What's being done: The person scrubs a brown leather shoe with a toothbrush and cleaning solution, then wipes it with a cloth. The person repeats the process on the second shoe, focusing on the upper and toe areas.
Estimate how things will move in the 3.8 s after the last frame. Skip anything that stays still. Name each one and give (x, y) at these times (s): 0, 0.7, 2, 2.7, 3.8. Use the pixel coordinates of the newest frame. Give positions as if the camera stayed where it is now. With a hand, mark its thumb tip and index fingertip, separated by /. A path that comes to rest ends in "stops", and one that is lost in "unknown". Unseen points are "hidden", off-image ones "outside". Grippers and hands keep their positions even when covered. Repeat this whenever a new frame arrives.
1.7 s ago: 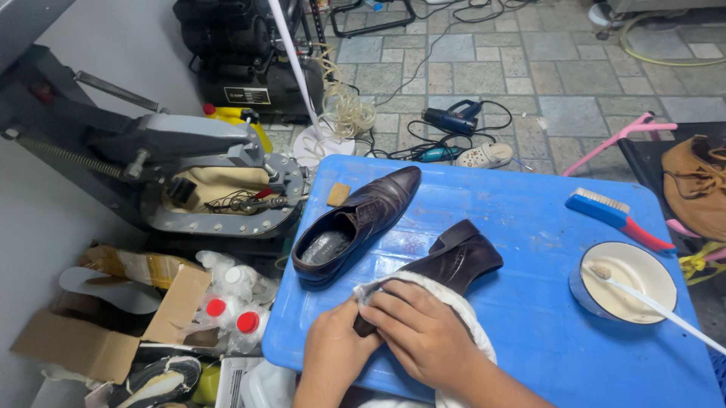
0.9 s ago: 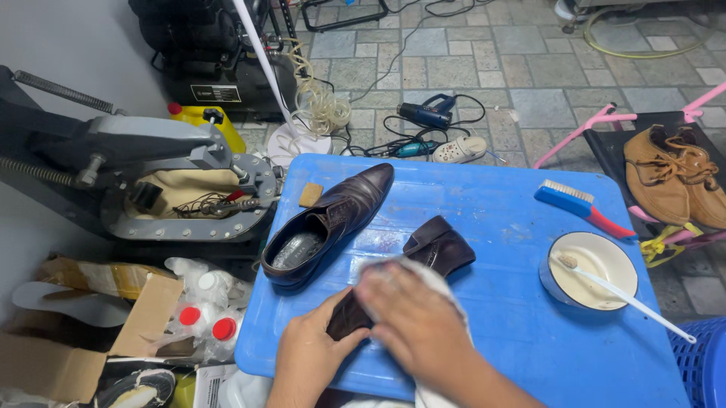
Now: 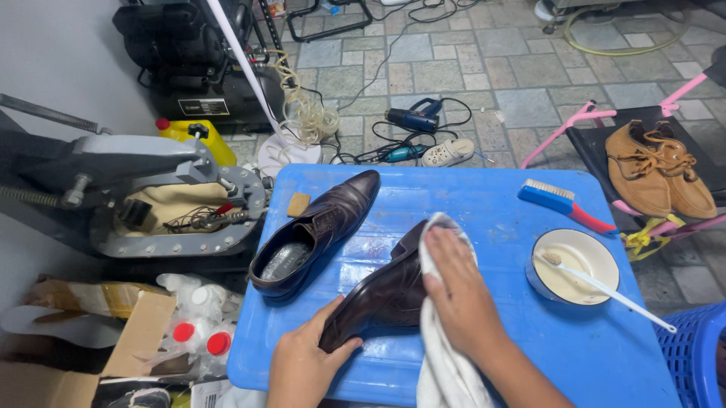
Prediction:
dark brown leather shoe: (391, 291) (401, 272) (376, 273) (385, 260) (414, 257)
white cloth: (438, 334) (426, 318) (431, 347) (418, 370) (434, 356)
left hand: (360, 343)/(339, 290) (347, 342)/(335, 310) (350, 320)/(342, 296) (288, 293)/(360, 276) (386, 335)/(386, 334)
right hand: (424, 281)/(424, 237) (339, 358)/(341, 292) (456, 312)/(457, 278) (375, 318)/(370, 261) (428, 331)/(437, 267)

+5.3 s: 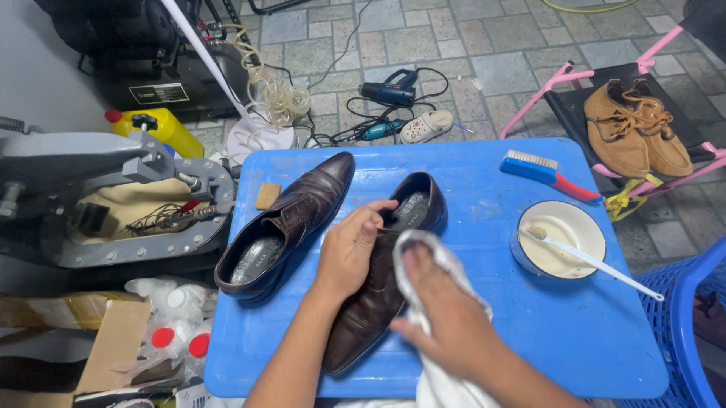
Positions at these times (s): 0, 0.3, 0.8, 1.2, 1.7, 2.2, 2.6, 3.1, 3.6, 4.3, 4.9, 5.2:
dark brown leather shoe: (380, 278) (364, 259) (361, 274) (371, 292) (354, 299) (362, 306) (364, 300) (359, 291) (375, 273) (408, 247) (416, 249) (399, 284)
white cloth: (445, 297) (415, 293) (427, 330) (430, 336) (439, 294) (408, 314) (420, 328) (415, 334) (405, 343) (445, 370) (436, 366) (449, 366)
left hand: (374, 223)/(375, 232) (346, 216)/(377, 224) (341, 211)/(364, 243) (383, 253)/(371, 258) (364, 261)/(359, 266) (367, 283)/(364, 267) (343, 261)/(362, 266) (328, 236)/(370, 243) (339, 233)/(355, 242) (406, 183)/(379, 209) (427, 190)/(392, 210) (428, 226)/(383, 238)
right hand: (398, 325)/(412, 255) (379, 372)/(372, 295) (410, 285)/(402, 265) (402, 280)/(395, 233) (395, 305)/(380, 263) (412, 304)/(399, 233) (421, 275)/(414, 236) (399, 304)/(393, 270) (371, 407)/(346, 386) (456, 318)/(448, 303) (450, 364)/(443, 352) (482, 382)/(486, 370)

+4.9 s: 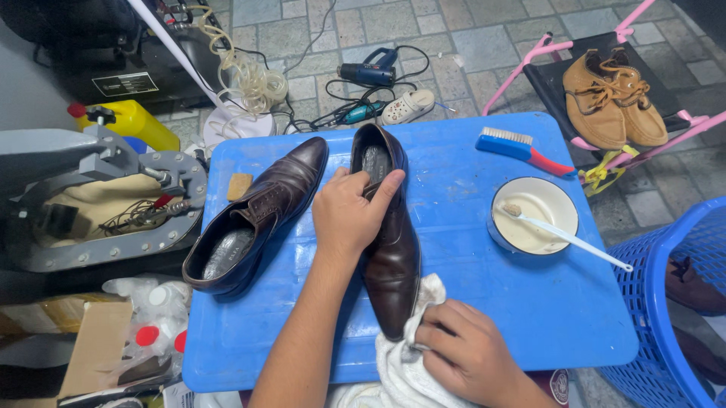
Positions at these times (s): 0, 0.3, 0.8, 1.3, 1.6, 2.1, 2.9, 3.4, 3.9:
dark brown leather shoe: (390, 236) (374, 272) (370, 267) (397, 248) (415, 251) (396, 272) (374, 281) (380, 276) (374, 277)
white cloth: (408, 354) (420, 355) (413, 379) (383, 406) outside (407, 391) stops
left hand: (398, 176)/(366, 197) (401, 213)/(356, 227) (371, 229)/(362, 223) (393, 201)/(381, 200) (396, 211)/(385, 214) (371, 282)/(352, 283) (366, 264)/(349, 259) (364, 257)/(343, 257) (371, 299)/(341, 288)
right hand: (427, 349)/(419, 337) (458, 365)/(462, 353) (420, 381)/(423, 348) outside/(447, 407) outside/(441, 407) (417, 332)/(409, 300) (387, 317)/(385, 288) (399, 313)/(399, 304) (386, 296)/(400, 293)

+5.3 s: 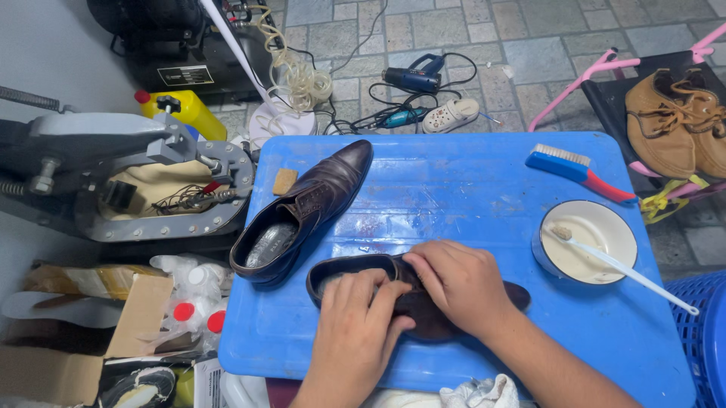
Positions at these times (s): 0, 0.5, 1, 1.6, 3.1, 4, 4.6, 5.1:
dark brown leather shoe: (415, 300) (409, 290) (407, 289) (407, 287) (407, 272) (407, 272) (412, 275) (414, 273)
white cloth: (459, 396) (459, 396) (459, 396) (459, 396) (492, 363) (608, 373) (585, 342) (575, 318)
left hand: (412, 323)/(403, 291) (408, 315)/(401, 320) (399, 294)/(371, 303) (389, 264)/(383, 279) (459, 314)/(461, 316) (517, 370)/(525, 348) (366, 276)/(368, 261) (375, 285)/(372, 270)
right hand: (408, 260)/(413, 254) (417, 271)/(414, 259) (403, 261)/(415, 256) (402, 259)/(415, 256) (507, 339)/(472, 325) (602, 330)/(597, 302) (590, 263)/(583, 247) (593, 246)/(582, 231)

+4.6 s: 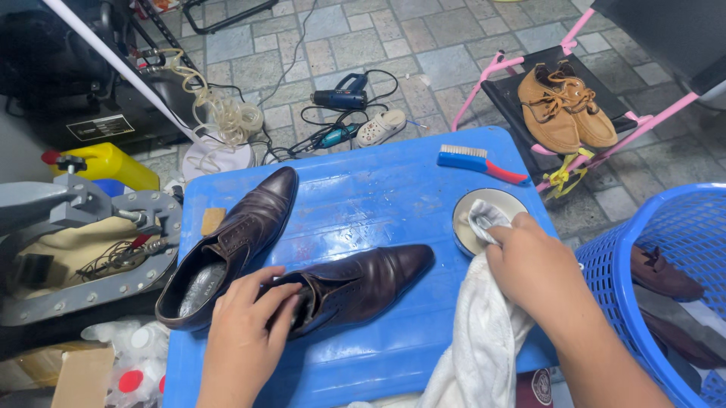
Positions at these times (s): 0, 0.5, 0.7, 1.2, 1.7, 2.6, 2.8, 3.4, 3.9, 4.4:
dark brown leather shoe: (343, 290) (344, 289) (347, 286) (345, 287) (348, 288) (348, 289) (348, 280) (329, 288) (323, 283) (320, 292)
white cloth: (485, 323) (479, 307) (496, 308) (489, 317) (485, 311) (470, 333) (349, 346) (355, 345) (341, 323) (333, 317)
left hand: (293, 302)/(293, 286) (302, 309)/(298, 294) (301, 305)/(296, 295) (313, 314)/(308, 302) (315, 314)/(309, 297) (326, 327)/(309, 283) (323, 326)/(307, 283) (317, 354)/(324, 301) (316, 354)/(306, 313) (310, 347)/(301, 292)
right hand: (495, 247)/(490, 234) (495, 232)/(486, 220) (521, 235)/(508, 221) (500, 245)/(491, 227) (499, 238)/(485, 220) (460, 277)/(459, 255) (340, 355)/(326, 317) (350, 342)/(345, 307) (349, 349)/(332, 304) (341, 336)/(329, 297)

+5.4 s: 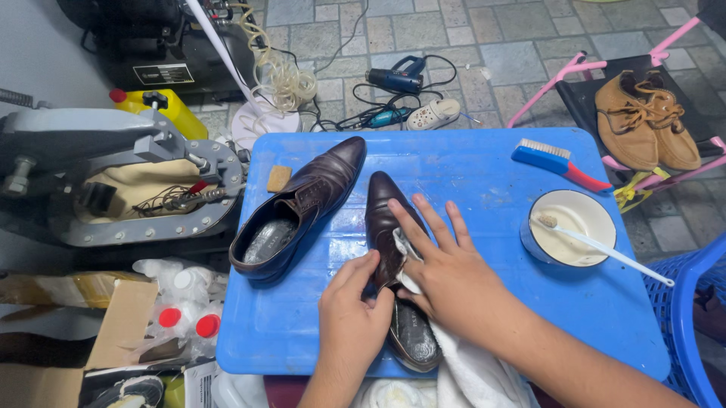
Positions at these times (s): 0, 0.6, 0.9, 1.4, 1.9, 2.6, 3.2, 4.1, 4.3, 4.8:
dark brown leather shoe: (392, 263) (399, 267) (399, 273) (413, 276) (407, 269) (393, 266) (388, 268) (403, 264) (411, 268) (407, 307)
white cloth: (454, 346) (453, 335) (461, 351) (479, 334) (441, 298) (473, 362) (476, 365) (460, 350) (489, 331) (469, 344)
left hand: (385, 287)/(377, 251) (389, 295)/(382, 256) (394, 295)/(381, 262) (408, 297)/(400, 247) (404, 293)/(398, 266) (401, 288)/(393, 260) (391, 288)/(385, 262) (398, 277)/(393, 253) (394, 279)/(398, 265) (379, 305)/(386, 288)
right hand: (402, 300)/(404, 263) (429, 307)/(412, 281) (431, 310)/(417, 292) (482, 302)/(460, 278) (440, 341)/(433, 284) (410, 286)/(391, 248) (404, 301)/(399, 258) (423, 307)/(442, 305) (481, 287)/(475, 249) (442, 291)/(430, 249)

